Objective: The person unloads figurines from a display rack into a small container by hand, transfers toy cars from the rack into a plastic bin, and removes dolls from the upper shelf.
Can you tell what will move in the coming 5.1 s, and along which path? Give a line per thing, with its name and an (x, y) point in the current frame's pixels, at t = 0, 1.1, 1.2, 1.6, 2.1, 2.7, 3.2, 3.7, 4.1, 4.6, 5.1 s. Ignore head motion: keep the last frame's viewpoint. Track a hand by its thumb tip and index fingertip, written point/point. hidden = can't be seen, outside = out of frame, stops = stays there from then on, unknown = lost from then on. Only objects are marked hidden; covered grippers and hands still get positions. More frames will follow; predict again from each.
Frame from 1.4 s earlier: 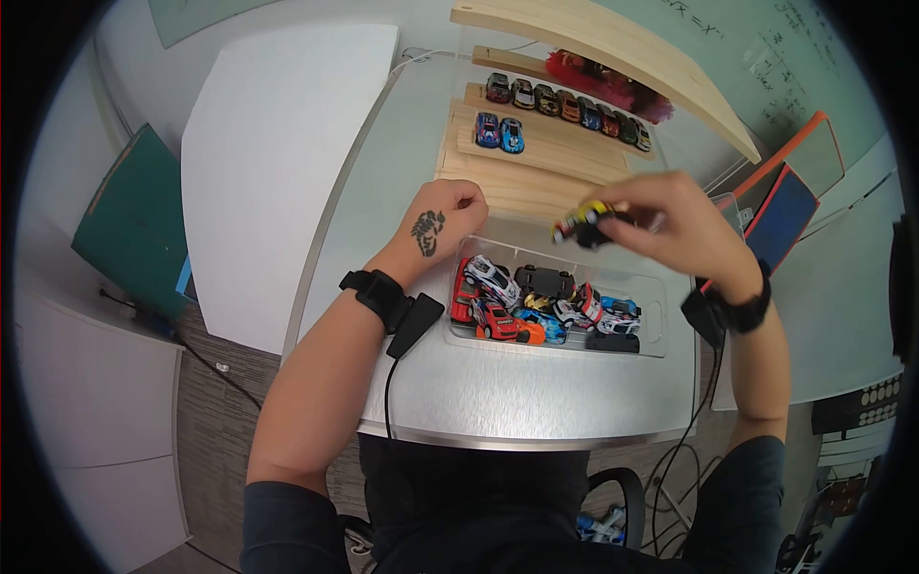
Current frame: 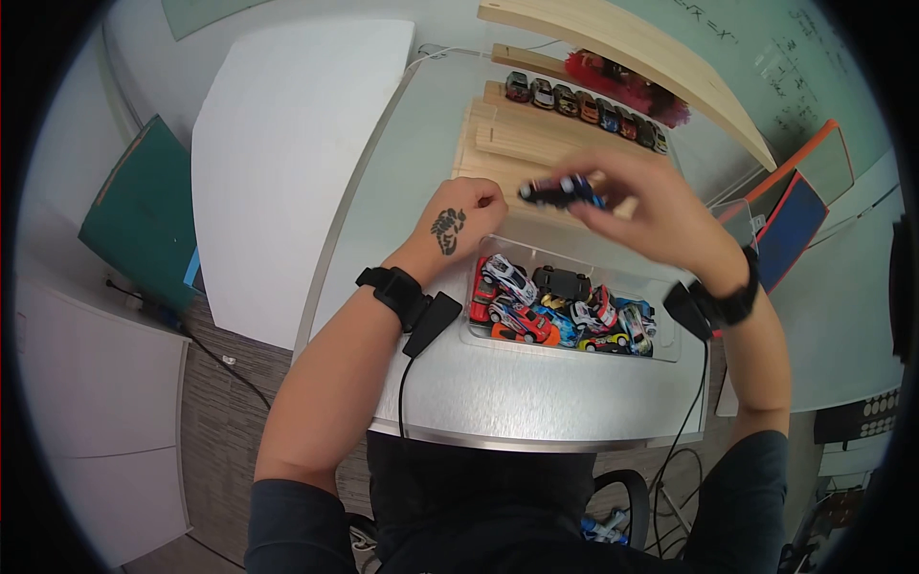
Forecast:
pair of blue toy cars: (564, 192) (595, 329) stops
green toy car: (645, 132) (642, 133) (643, 133) (646, 172) (492, 317) stops
pair of red and dark blue toy cars: (617, 121) (617, 121) (617, 121) (617, 121) (617, 121) (615, 120) (651, 304) (638, 322) stops
pair of orange and yellow toy cars: (576, 105) (576, 105) (576, 105) (576, 105) (576, 105) (576, 105) (576, 105) (576, 105) (578, 107) (588, 306) (582, 322)
right hand: (582, 210)/(559, 176) (649, 150)/(645, 117) (651, 146)/(648, 122) (669, 173)/(669, 167) (612, 226)/(595, 196) (620, 137)/(611, 106) (677, 310)/(656, 277) (609, 146)/(589, 106) (585, 120)/(578, 95) (656, 303)/(630, 290) (552, 119)/(531, 86)

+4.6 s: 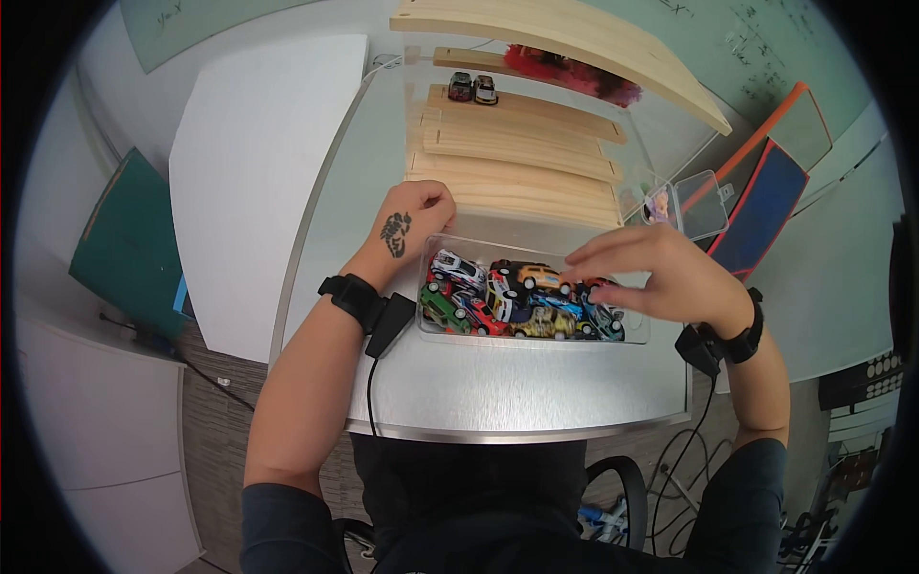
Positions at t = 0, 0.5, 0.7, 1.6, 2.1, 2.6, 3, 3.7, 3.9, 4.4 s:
pair of dark and silver toy cars: (472, 89) (471, 90) (469, 88) (457, 284) stops
doll in red dress: (527, 62) (527, 62) (527, 62) (527, 62) (547, 73) (529, 180) (503, 243) stops
doll in pink dress: (577, 76) (577, 76) (577, 76) (577, 76) (577, 76) (608, 129) (616, 208) (547, 229) stops
doll in purple dress: (620, 90) (620, 90) (620, 90) (620, 90) (620, 90) (620, 90) (620, 90) (620, 90) (624, 101) (621, 131)
left hand: (448, 208)/(446, 222) (447, 206)/(447, 219) (447, 207)/(448, 215) (446, 210)/(444, 224) (528, 102)/(538, 79) (484, 176)/(490, 169) (502, 182)/(541, 170) (579, 163)/(578, 138) (610, 111)/(643, 98) (633, 164)/(636, 146)
right hand: (607, 282)/(576, 271) (491, 113)/(468, 84) (473, 105)/(456, 87) (607, 247)/(590, 231) (615, 274)/(590, 266) (618, 273)/(589, 253) (624, 264)/(597, 248) (624, 243)/(607, 239) (624, 243)/(607, 236) (624, 247)/(611, 243)

